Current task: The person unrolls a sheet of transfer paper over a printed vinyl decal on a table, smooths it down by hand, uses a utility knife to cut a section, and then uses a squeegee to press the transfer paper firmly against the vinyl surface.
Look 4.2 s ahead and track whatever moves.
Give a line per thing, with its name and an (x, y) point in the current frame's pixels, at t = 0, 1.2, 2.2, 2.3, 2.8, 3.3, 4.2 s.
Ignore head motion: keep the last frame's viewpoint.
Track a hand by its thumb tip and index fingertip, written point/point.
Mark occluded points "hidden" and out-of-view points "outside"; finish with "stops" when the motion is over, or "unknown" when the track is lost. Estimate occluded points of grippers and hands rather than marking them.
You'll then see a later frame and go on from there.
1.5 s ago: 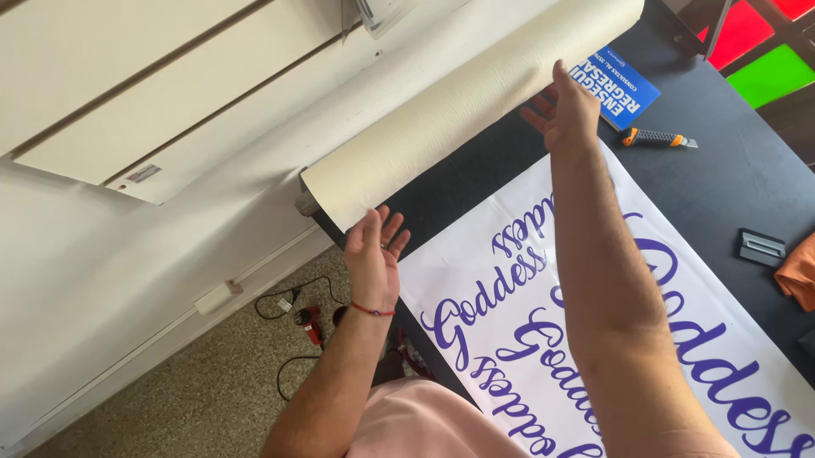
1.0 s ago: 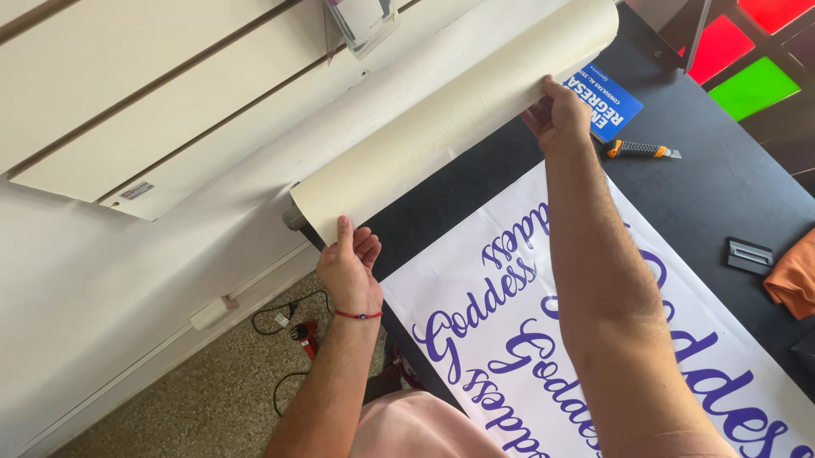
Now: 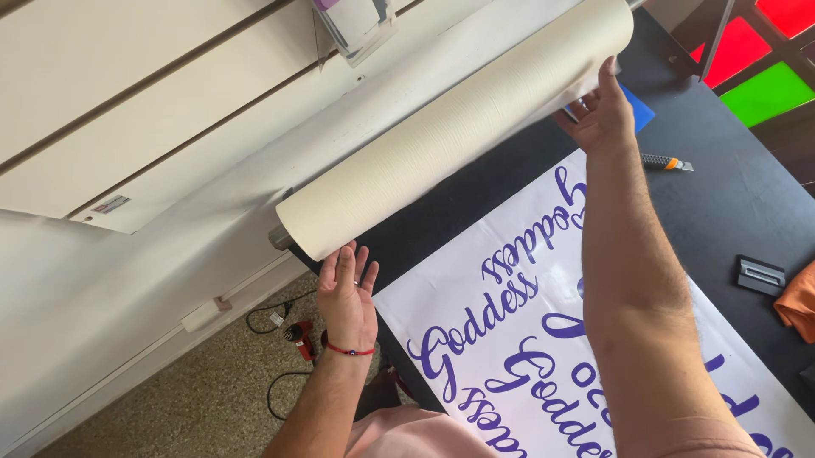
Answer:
translucent transfer paper sheet: (490, 142) (494, 195) (546, 313) (547, 324) (629, 420) outside outside
cream transfer paper roll: (456, 125) (455, 135) (379, 249) (370, 265) hidden hidden hidden
left hand: (345, 250)/(343, 241) (392, 306)/(392, 296) outside outside outside outside outside
right hand: (611, 57)/(588, 68) (621, 116)/(627, 115) (744, 284)/(757, 300) (751, 298)/(764, 317) outside outside outside

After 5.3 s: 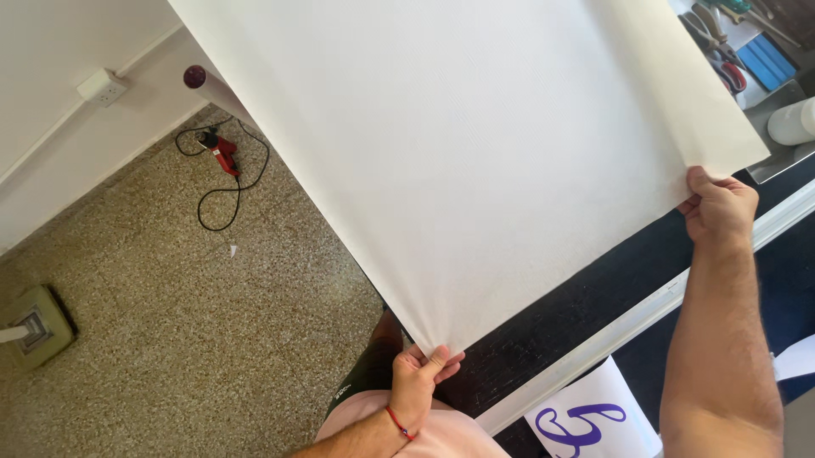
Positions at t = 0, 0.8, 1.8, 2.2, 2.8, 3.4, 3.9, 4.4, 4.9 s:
translucent transfer paper sheet: (465, 140) (475, 138) (466, 135) (470, 132) (461, 134) (454, 138) (453, 140) (450, 150) (385, 70)
left hand: (446, 348)/(448, 344) (449, 343)/(452, 337) (443, 327)/(443, 321) (441, 323)/(443, 320) (436, 315)/(440, 314) (437, 312)/(440, 309) (438, 311)/(440, 308) (431, 323)/(432, 325) (486, 221)/(456, 162)
right hand: (688, 165)/(694, 174) (690, 158)/(700, 167) (671, 147)/(677, 148) (671, 145)/(677, 147) (646, 153)/(653, 157) (623, 160)/(640, 160) (444, 179)/(452, 138) (438, 184)/(449, 142) (453, 179)/(452, 146)

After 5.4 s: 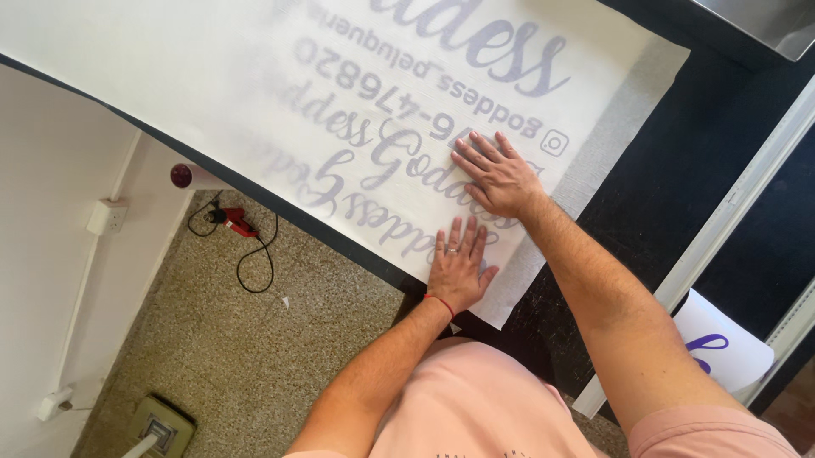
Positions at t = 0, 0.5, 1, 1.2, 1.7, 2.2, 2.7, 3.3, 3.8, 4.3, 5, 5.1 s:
left hand: (499, 268)/(485, 225) (472, 280)/(497, 251) (466, 273)/(494, 244) (466, 269)/(494, 240) (511, 147)/(541, 113) (424, 230)/(465, 216) (386, 264)/(427, 253) (387, 264)/(431, 251) (474, 155)/(472, 106) (407, 130)/(369, 104) (363, 181)/(309, 158) (362, 183)/(309, 160)
right hand: (465, 188)/(451, 154) (462, 204)/(447, 176) (492, 145)/(481, 114) (534, 64)/(527, 33) (562, 30)/outside (560, 32)/(561, 0) (386, 197)/(377, 174) (437, 70)/(428, 36) outside outside (330, 157)/(310, 142) (340, 117)/(323, 95)

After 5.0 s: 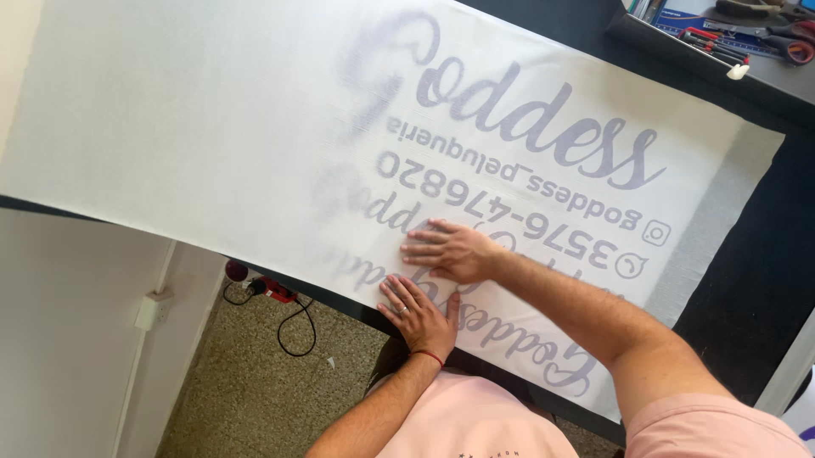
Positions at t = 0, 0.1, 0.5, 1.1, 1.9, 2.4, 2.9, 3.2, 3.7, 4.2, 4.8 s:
translucent transfer paper sheet: (376, 165) (376, 165) (376, 165) (376, 165) (376, 165) (376, 165) (376, 165) (376, 165) (376, 165) (376, 165) (391, 141)
left hand: (460, 294)/(404, 278) (459, 296)/(403, 279) (458, 295)/(402, 278) (490, 151)/(443, 121) (387, 247)/(328, 240) (385, 247)/(327, 240) (386, 248)/(328, 241) (386, 251)/(329, 242) (358, 126)/(317, 101) (314, 195)/(265, 179) (314, 191)/(262, 171)
right hand: (427, 276)/(402, 261) (433, 236)/(411, 214) (465, 64)/(453, 32) (469, 61)/(460, 27) (358, 247)/(324, 234) (360, 105)/(344, 64) (345, 67)/(335, 26) (345, 55)/(340, 2) (341, 60)/(339, 4) (335, 59)/(337, 12) (298, 129)/(296, 78)

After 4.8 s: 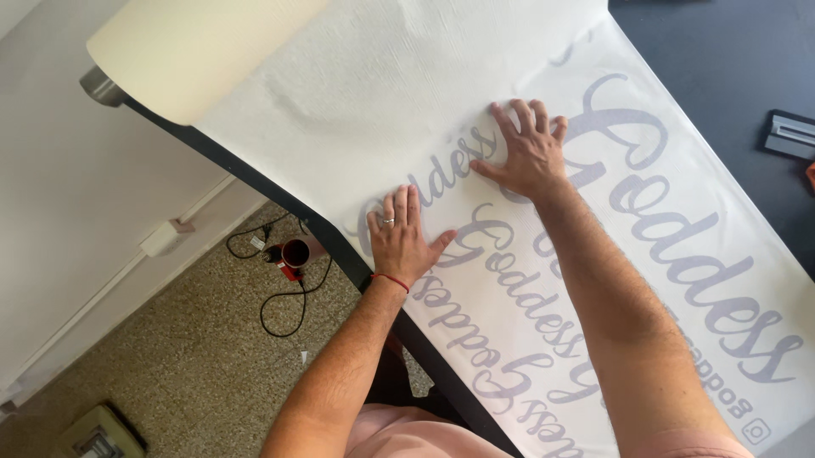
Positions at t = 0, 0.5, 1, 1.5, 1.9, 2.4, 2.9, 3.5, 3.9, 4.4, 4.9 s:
translucent transfer paper sheet: (509, 197) (522, 198) (491, 169) (505, 179) (494, 161) (494, 161) (494, 161) (507, 179) (512, 187) (493, 170) (488, 201)
large purple Goddess vinyl decal sheet: (573, 261) (581, 255) (584, 247) (574, 236) (550, 220) (550, 220) (550, 220) (542, 228) (546, 234) (558, 235) (557, 265)
left hand: (456, 234)/(412, 187) (456, 242)/(431, 184) (455, 243)/(432, 186) (445, 221)/(412, 165) (440, 216)/(406, 151) (442, 215)/(405, 148) (396, 213)/(351, 160) (418, 163)/(390, 102) (419, 165)/(392, 103) stops
right hand: (471, 165)/(494, 113) (466, 146)/(495, 92) (465, 146)/(498, 91) (468, 141)/(492, 89) (437, 142)/(439, 98) (510, 30)/outside (490, 29)/outside (492, 37)/outside (480, 30)/outside (475, 25)/outside (456, 38)/outside

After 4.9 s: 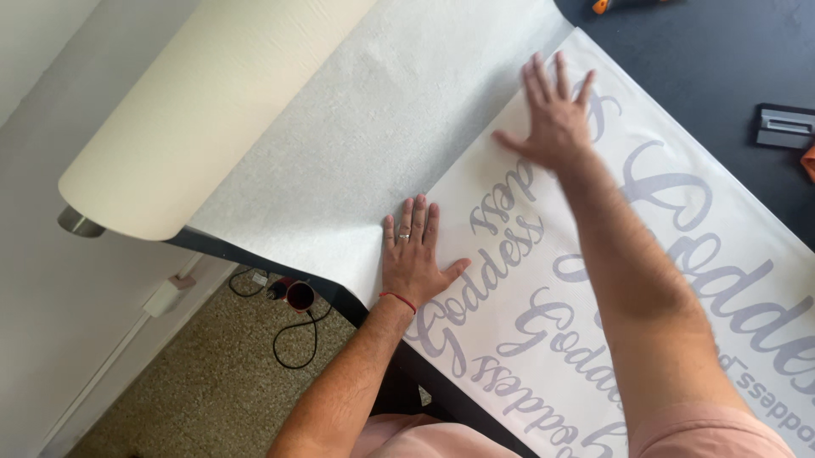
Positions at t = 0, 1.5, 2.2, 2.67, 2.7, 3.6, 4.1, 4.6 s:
left hand: (468, 260)/(433, 203) (457, 267)/(429, 212) (462, 325)/(461, 281) (480, 340)/(463, 284) (478, 339)/(462, 283) (466, 323)/(445, 270) (468, 324)/(446, 270) (473, 327)/(446, 272)
right hand: (491, 132)/(524, 62) (592, 394)/(635, 382) (596, 412)/(642, 402) outside outside outside outside outside

